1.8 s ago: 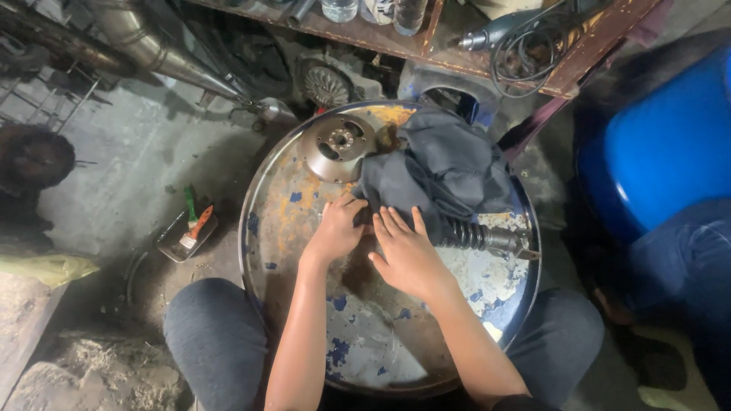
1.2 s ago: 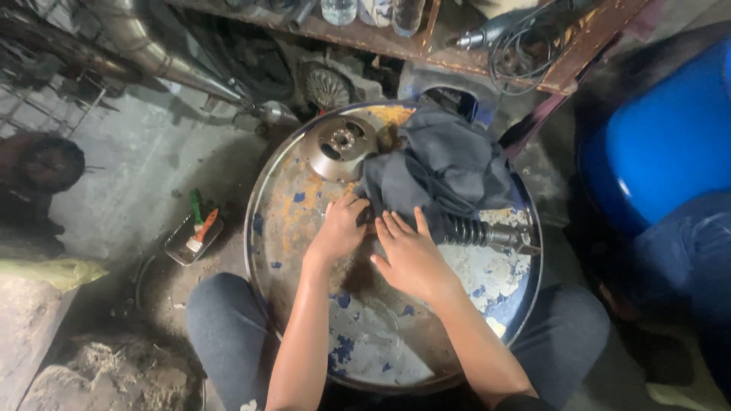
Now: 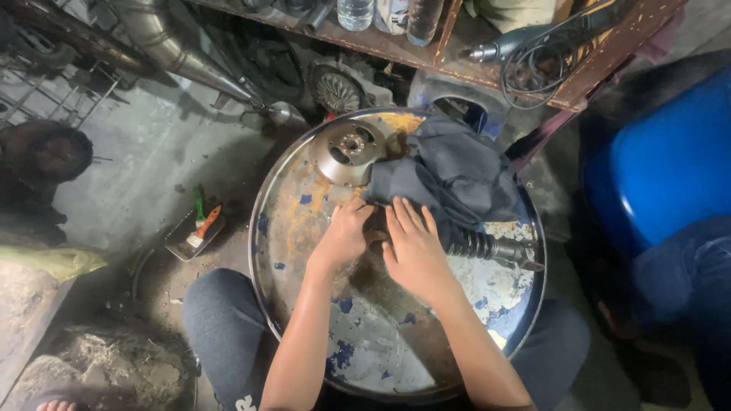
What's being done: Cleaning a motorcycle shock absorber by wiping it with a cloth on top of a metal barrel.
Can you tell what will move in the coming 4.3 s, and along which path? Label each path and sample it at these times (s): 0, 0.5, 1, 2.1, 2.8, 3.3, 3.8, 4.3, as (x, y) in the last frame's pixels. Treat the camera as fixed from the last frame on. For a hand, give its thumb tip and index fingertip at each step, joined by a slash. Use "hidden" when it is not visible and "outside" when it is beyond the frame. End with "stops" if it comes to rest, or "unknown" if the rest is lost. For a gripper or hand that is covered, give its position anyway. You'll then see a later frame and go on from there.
right hand: (384, 243)/(388, 211) (383, 254)/(391, 220) (381, 262)/(391, 225) (383, 250)/(393, 224) (383, 250)/(393, 218) (384, 258)/(394, 227) (382, 260)/(393, 225) (382, 266)/(394, 231)

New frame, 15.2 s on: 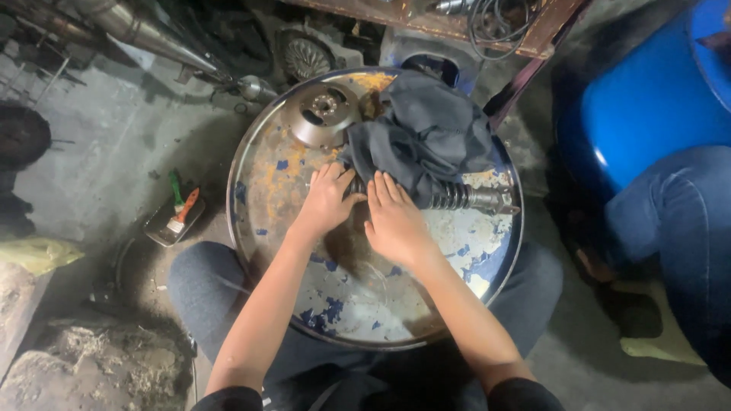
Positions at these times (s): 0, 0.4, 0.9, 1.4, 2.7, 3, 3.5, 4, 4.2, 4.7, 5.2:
left hand: (364, 201)/(353, 176) (364, 202)/(353, 176) (350, 206)/(352, 175) (353, 208)/(350, 178) (351, 207)/(349, 180) stops
right hand: (367, 224)/(372, 186) (369, 230)/(370, 187) (375, 214)/(371, 181) (366, 205)/(361, 181) (353, 211)/(358, 180) (359, 226)/(362, 198) (353, 226)/(362, 188) (355, 215)/(361, 178) (356, 226)/(362, 187) (357, 213)/(362, 179) (363, 215)/(361, 181)

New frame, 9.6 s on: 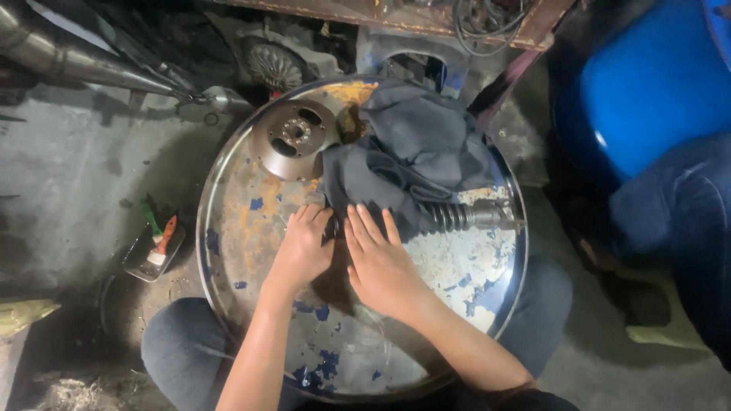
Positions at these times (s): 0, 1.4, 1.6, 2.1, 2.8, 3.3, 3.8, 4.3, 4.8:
dark grey cloth: (405, 152) (403, 166) (403, 170) (400, 173) stops
right hand: (350, 268)/(346, 223) (331, 281)/(345, 231) (331, 270)/(343, 223) (331, 281)/(345, 232) (330, 281)/(344, 234) (353, 263)/(343, 223) (332, 278)/(346, 236) (324, 269)/(342, 231) (326, 276)/(343, 237)

